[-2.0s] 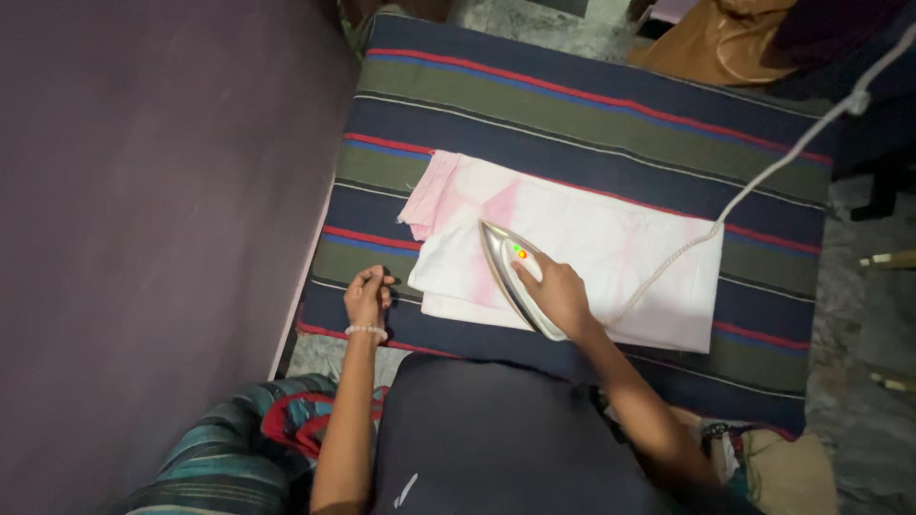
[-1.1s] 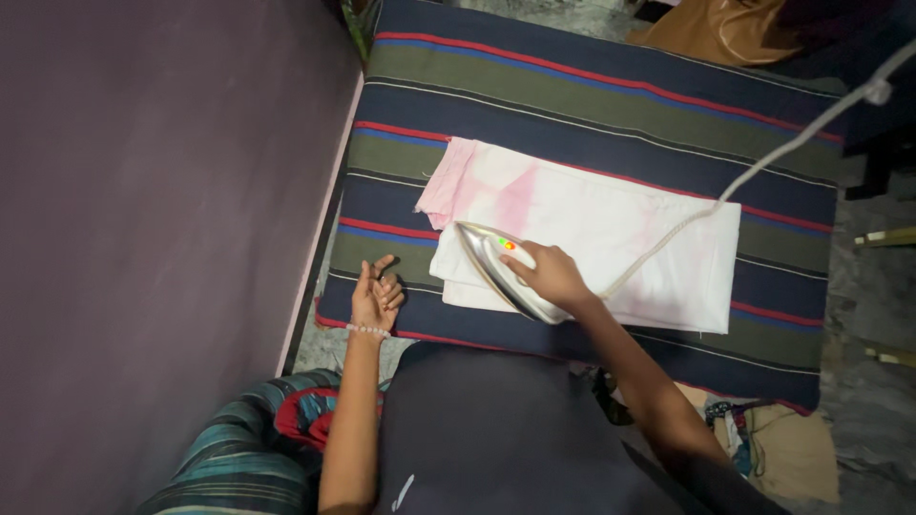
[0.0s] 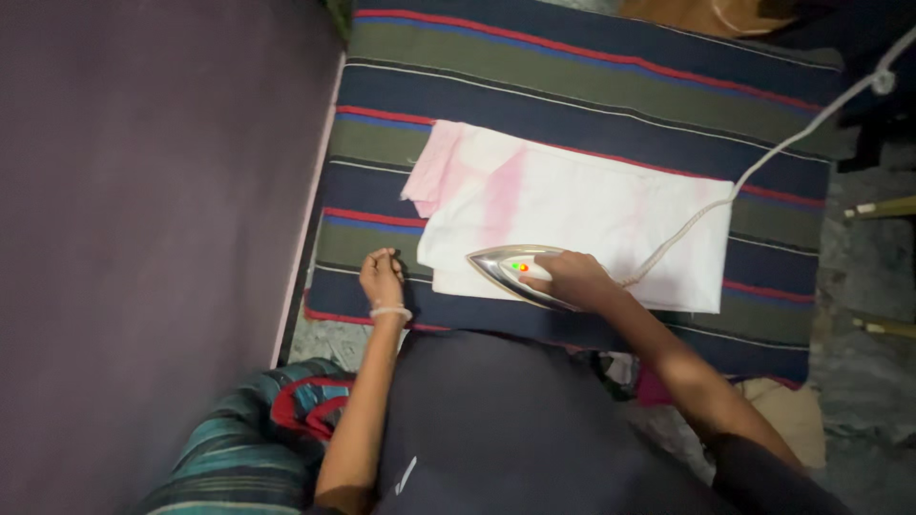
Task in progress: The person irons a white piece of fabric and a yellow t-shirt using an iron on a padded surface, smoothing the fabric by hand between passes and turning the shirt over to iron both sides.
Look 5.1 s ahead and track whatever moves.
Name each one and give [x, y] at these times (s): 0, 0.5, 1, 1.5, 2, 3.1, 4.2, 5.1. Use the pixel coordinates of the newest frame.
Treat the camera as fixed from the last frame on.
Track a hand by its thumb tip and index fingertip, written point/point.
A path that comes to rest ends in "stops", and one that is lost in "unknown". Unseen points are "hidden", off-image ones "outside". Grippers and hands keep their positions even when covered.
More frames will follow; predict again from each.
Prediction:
white and steel electric iron: [535, 276] [622, 299] [746, 298] [779, 265] [811, 201] [790, 199] stops
white fabric with pink patches: [570, 222] [570, 222] [570, 222] [570, 222] [570, 222] [550, 224] [496, 222] [486, 235]
left hand: [384, 246]/[393, 249] [480, 262]/[464, 223] [487, 249]/[476, 216] [491, 231]/[482, 202] [491, 213]/[481, 187] [594, 248]/[587, 209] [444, 187]/[460, 195] [475, 213]/[473, 175]
right hand: [523, 282]/[542, 272] [600, 295]/[613, 293] [735, 280]/[751, 282] [754, 257]/[756, 253] [788, 163]/[801, 181] [676, 257]/[688, 253] [512, 252]/[513, 231] [506, 208]/[540, 177]

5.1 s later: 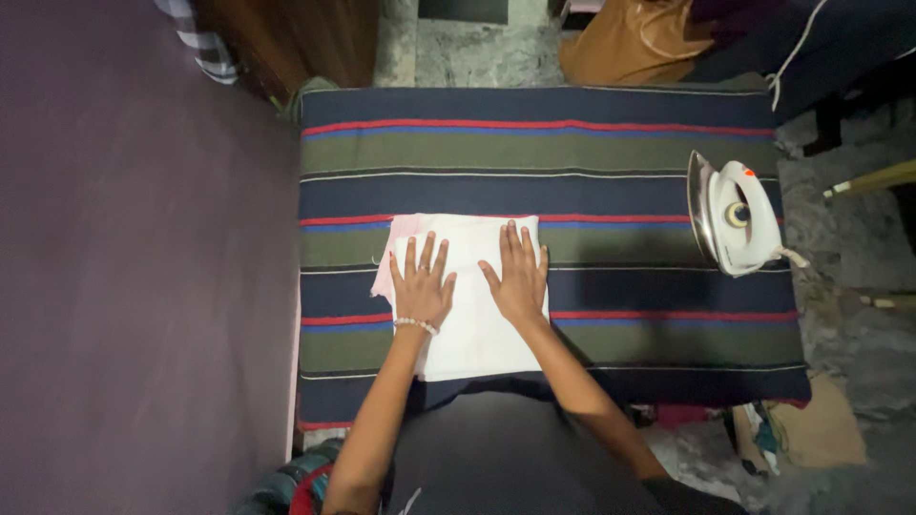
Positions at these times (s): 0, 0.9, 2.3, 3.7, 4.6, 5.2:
white and steel electric iron: [733, 216] [733, 216] [715, 230] [592, 251] [538, 228] [621, 304]
white fabric with pink patches: [467, 295] [463, 298] [547, 275] stops
left hand: [452, 275]/[443, 241] [404, 240]/[406, 235] [494, 306]/[472, 272] [484, 329]/[459, 311] [483, 332]/[462, 319] [432, 346]/[421, 340]
right hand: [481, 265]/[506, 229] [478, 266]/[503, 232] [704, 203]/[713, 218] [572, 252]/[595, 246] [513, 217]/[525, 201] [613, 307]/[613, 287]

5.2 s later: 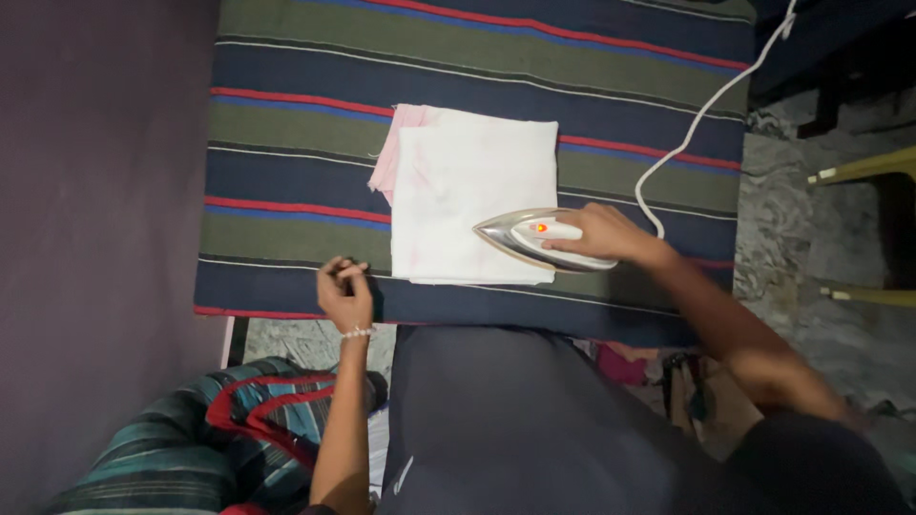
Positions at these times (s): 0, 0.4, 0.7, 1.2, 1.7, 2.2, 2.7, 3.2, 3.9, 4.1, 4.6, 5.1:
white and steel electric iron: [550, 239] [454, 246] [452, 255] [614, 261] [676, 211] [676, 211] [676, 211] [676, 211] [676, 211] [676, 211] [667, 198] [581, 191]
white fabric with pink patches: [472, 197] [472, 197] [472, 197] [472, 197] [472, 197] [472, 197] [488, 188] [506, 154] [503, 159] [501, 172] stops
left hand: [353, 265]/[342, 256] [289, 274]/[305, 264] [287, 274]/[305, 265] [412, 271]/[407, 255] [452, 269]/[462, 255] [438, 264]/[455, 246] [432, 264]/[430, 243] [471, 144]/[455, 144] [439, 185]/[431, 178] [444, 189]/[428, 183] [448, 204]/[437, 198] [444, 234]/[437, 235]
right hand: [544, 245]/[550, 225] [446, 264]/[470, 245] [441, 273]/[464, 253] [618, 270]/[621, 248] [577, 249]/[596, 235] [551, 277]/[563, 258] [557, 251]/[570, 226] [541, 136]/[539, 111] [524, 253]/[521, 209] [657, 177]/[672, 160] [657, 168]/[663, 183] [575, 162]/[594, 174]

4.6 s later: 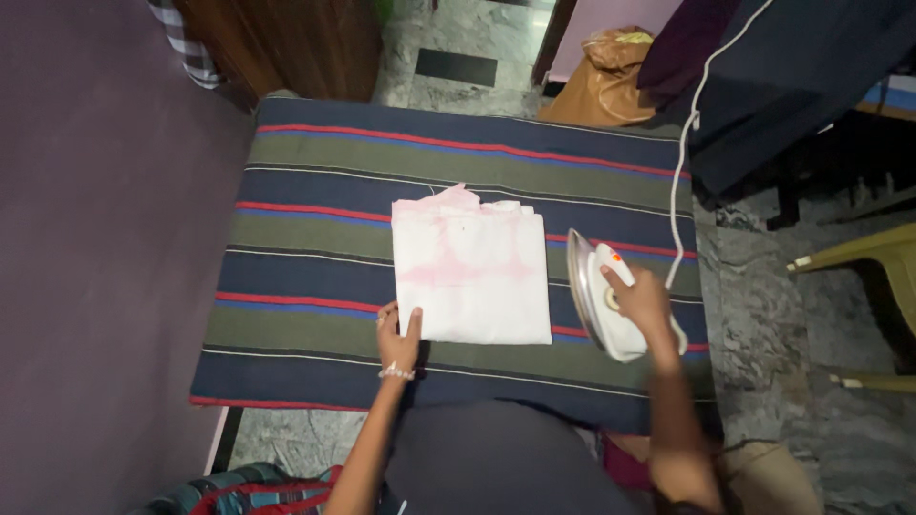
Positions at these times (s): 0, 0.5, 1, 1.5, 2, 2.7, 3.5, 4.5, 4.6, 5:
white and steel electric iron: [608, 298] [532, 295] [533, 286] [490, 311] [483, 270] [458, 309] [451, 314] [446, 297] [457, 300] [481, 248]
left hand: [418, 310]/[409, 306] [417, 338]/[411, 339] [413, 349]/[410, 352] [410, 346]/[407, 353] [410, 343]/[408, 354] [417, 352]/[420, 355] [378, 353]/[380, 360] [355, 352]/[352, 380] stops
right hand: [600, 271]/[611, 283] [528, 269]/[548, 278] [526, 257]/[542, 268] [482, 291]/[502, 291] [468, 240]/[489, 247] [441, 280]/[463, 281] [446, 286]/[470, 284] [440, 266]/[465, 271] [455, 273]/[479, 281] [481, 222]/[504, 218]

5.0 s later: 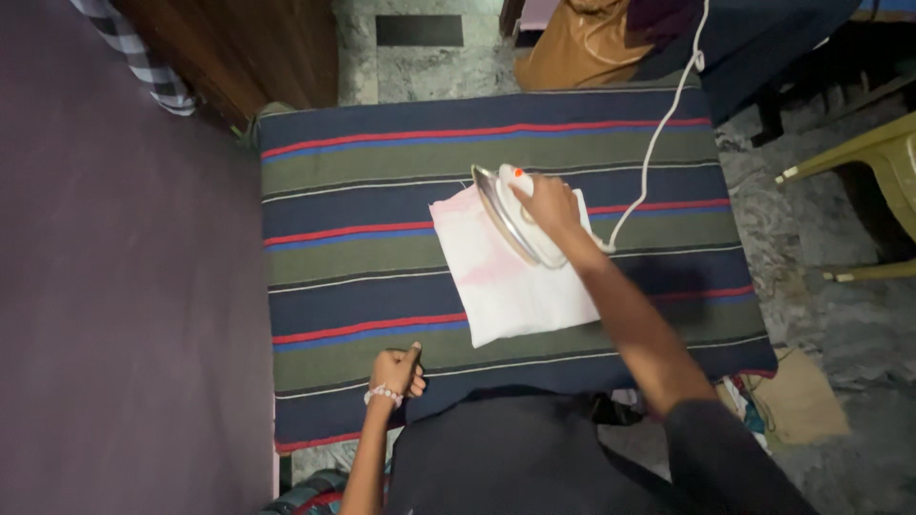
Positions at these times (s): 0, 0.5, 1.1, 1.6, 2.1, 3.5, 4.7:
white and steel electric iron: [518, 216] [535, 279] [539, 306] [498, 318] [570, 300] [534, 242] [534, 242]
white fabric with pink patches: [515, 260] [515, 260] [515, 260] [515, 260] [515, 260] [522, 218] outside
left hand: [416, 344]/[418, 373] [413, 345]/[416, 375] [374, 346]/[388, 367] [363, 345]/[383, 366] [370, 327]/[387, 348] [483, 254]/[487, 229] [510, 367]/[512, 370]
right hand: [512, 189]/[532, 181] [532, 258]/[552, 248] [539, 323]/[553, 302] [494, 334]/[507, 314] [561, 289]/[577, 278] [557, 246]/[538, 164] outside

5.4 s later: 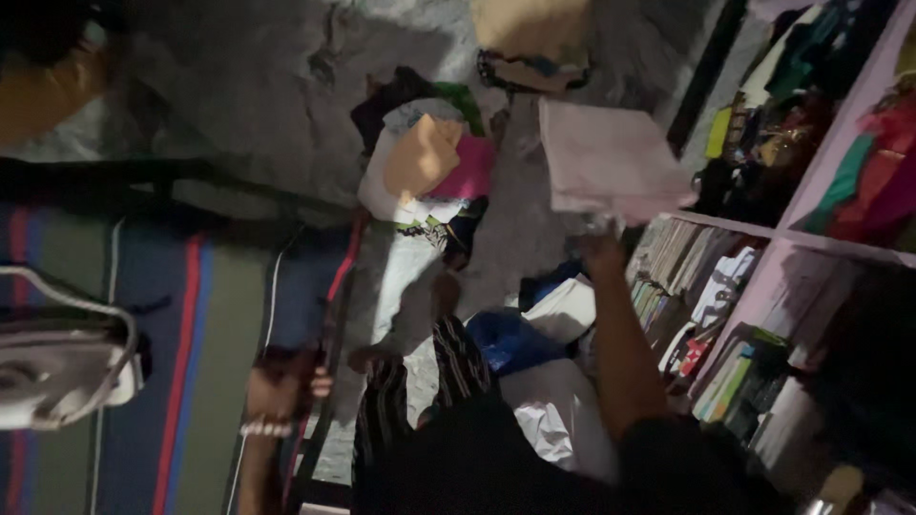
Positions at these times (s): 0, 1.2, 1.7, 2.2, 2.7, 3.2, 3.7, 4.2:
white fabric with pink patches: [608, 162] [435, 207] stops
pale yellow t-shirt: [422, 157] [434, 215] [515, 246] [126, 145] [103, 298] [101, 323] [67, 333] [91, 324]
left hand: [309, 355]/[319, 367] [336, 358]/[354, 368] [336, 351]/[346, 353] [58, 489]/[14, 466] [220, 386]/[224, 375] [198, 433]/[205, 418] [150, 452]/[184, 437] [187, 477]/[190, 458]
right hand: [573, 216]/[574, 225] [451, 272]/[441, 260] [486, 281]/[506, 263] outside [230, 402]/[241, 398] [195, 408]/[202, 401] [181, 445]/[170, 443] [153, 359]/[143, 353]

